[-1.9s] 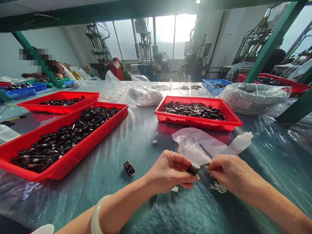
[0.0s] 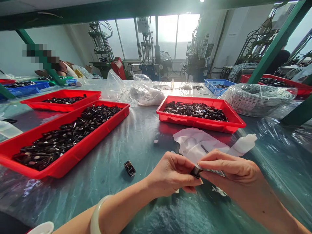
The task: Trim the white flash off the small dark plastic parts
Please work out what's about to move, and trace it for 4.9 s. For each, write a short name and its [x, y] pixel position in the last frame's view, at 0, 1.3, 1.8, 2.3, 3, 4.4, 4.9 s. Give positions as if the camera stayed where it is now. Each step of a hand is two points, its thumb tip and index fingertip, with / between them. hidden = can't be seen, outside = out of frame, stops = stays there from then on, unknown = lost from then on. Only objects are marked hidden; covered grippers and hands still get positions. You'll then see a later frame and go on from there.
small dark plastic part: [196, 172] [197, 172] [198, 164] [183, 149] hidden hidden hidden
left hand: [208, 184]/[204, 178] [211, 188]/[195, 172] [209, 176]/[195, 165] [191, 157]/[186, 151] [196, 92]/[193, 94] unknown
right hand: [202, 172]/[196, 167] [201, 172]/[199, 157] [201, 165]/[199, 153] [196, 160]/[191, 151] [194, 165]/[184, 160] [193, 160]/[186, 159] [194, 162]/[188, 164]

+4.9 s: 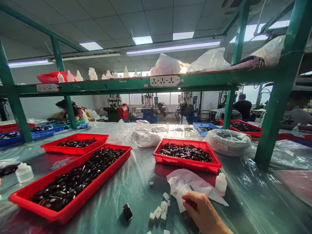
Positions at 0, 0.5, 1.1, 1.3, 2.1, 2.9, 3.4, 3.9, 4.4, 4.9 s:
small dark plastic part: hidden hidden hidden hidden [182, 218] [179, 218] [179, 221] [179, 222] [173, 192] hidden
right hand: [186, 202]/[182, 205] [184, 205]/[179, 207] [186, 210]/[178, 209] [186, 208]/[179, 207] [184, 208]/[183, 218] [188, 211]/[186, 219] [185, 215]/[186, 228] [184, 218]/[186, 227] [184, 196]/[184, 206] [184, 201]/[183, 208]

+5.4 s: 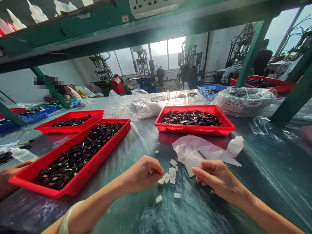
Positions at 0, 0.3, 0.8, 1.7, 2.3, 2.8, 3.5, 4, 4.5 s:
small dark plastic part: [135, 181] [135, 182] [150, 176] [189, 166] [188, 166] [186, 165] [187, 168] [193, 178] [195, 182]
white squeeze bottle: [235, 146] [235, 146] [235, 146] [235, 146] [235, 146] [235, 146] [231, 141] [208, 158] [205, 163]
left hand: [160, 178]/[165, 181] [130, 178]/[139, 179] [154, 177]/[155, 178] [192, 163]/[192, 176] [190, 163]/[196, 172] [189, 163]/[193, 168] [191, 170]/[194, 171] [197, 181]/[201, 187] [200, 186]/[202, 195]
right hand: [191, 168]/[200, 182] [195, 169]/[202, 184] [189, 177]/[194, 186] [189, 177]/[185, 172] [189, 175]/[184, 172] [229, 136]/[251, 123] [220, 142]/[222, 138] [216, 158]/[198, 148] [220, 160]/[197, 151]

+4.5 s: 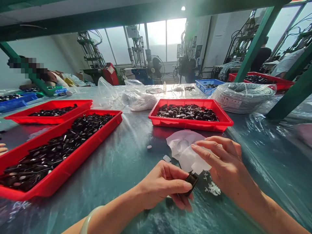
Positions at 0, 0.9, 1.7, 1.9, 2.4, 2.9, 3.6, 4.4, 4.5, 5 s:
small dark plastic part: [190, 183] [190, 184] [190, 185] [191, 187] [189, 185] [191, 187] [191, 186] [191, 183] [192, 184] [179, 171]
white squeeze bottle: [202, 162] [201, 167] [203, 168] [202, 168] [203, 169] [201, 168] [202, 169] [210, 153] [213, 147] [214, 144]
left hand: [195, 188]/[196, 198] [193, 188]/[195, 199] [192, 189]/[195, 200] [194, 191]/[196, 203] [192, 188]/[194, 199] [193, 190]/[196, 201] [193, 191]/[196, 202] [196, 193]/[199, 189] [198, 199]/[197, 185] [193, 181]/[178, 176]
right hand: [218, 158]/[193, 148] [211, 156]/[193, 153] [213, 156]/[193, 155] [212, 156]/[193, 154] [214, 157]/[194, 155] [213, 156]/[193, 153] [211, 157]/[193, 156] [206, 154]/[199, 142] [204, 152]/[202, 141] [204, 148]/[207, 144]

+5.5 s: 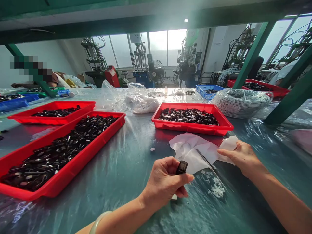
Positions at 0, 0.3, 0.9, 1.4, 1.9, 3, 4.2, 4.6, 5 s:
small dark plastic part: [181, 169] [180, 164] [174, 158] [180, 165] [187, 174] [187, 177] [191, 181] stops
small white plastic insert: [174, 197] [174, 197] [173, 198] [192, 167] [192, 167] hidden hidden hidden hidden
left hand: [195, 176]/[183, 175] [194, 172]/[185, 169] [187, 161]/[180, 161] [193, 170]/[185, 170] [198, 184]/[192, 181] [198, 187]/[192, 188] [198, 192]/[194, 190] [199, 191]/[193, 189] [198, 189]/[192, 188]
right hand: [217, 148]/[221, 145] [219, 147]/[224, 140] [178, 198]/[174, 201] [195, 171]/[193, 172] [194, 172]/[193, 172] [194, 180]/[191, 179] [196, 174]/[198, 183] [196, 173]/[199, 183] [196, 174]/[196, 182]

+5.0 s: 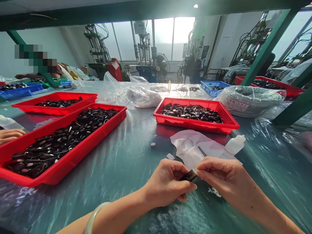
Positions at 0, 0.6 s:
right hand: [197, 171]/[197, 179] [193, 176]/[188, 179]

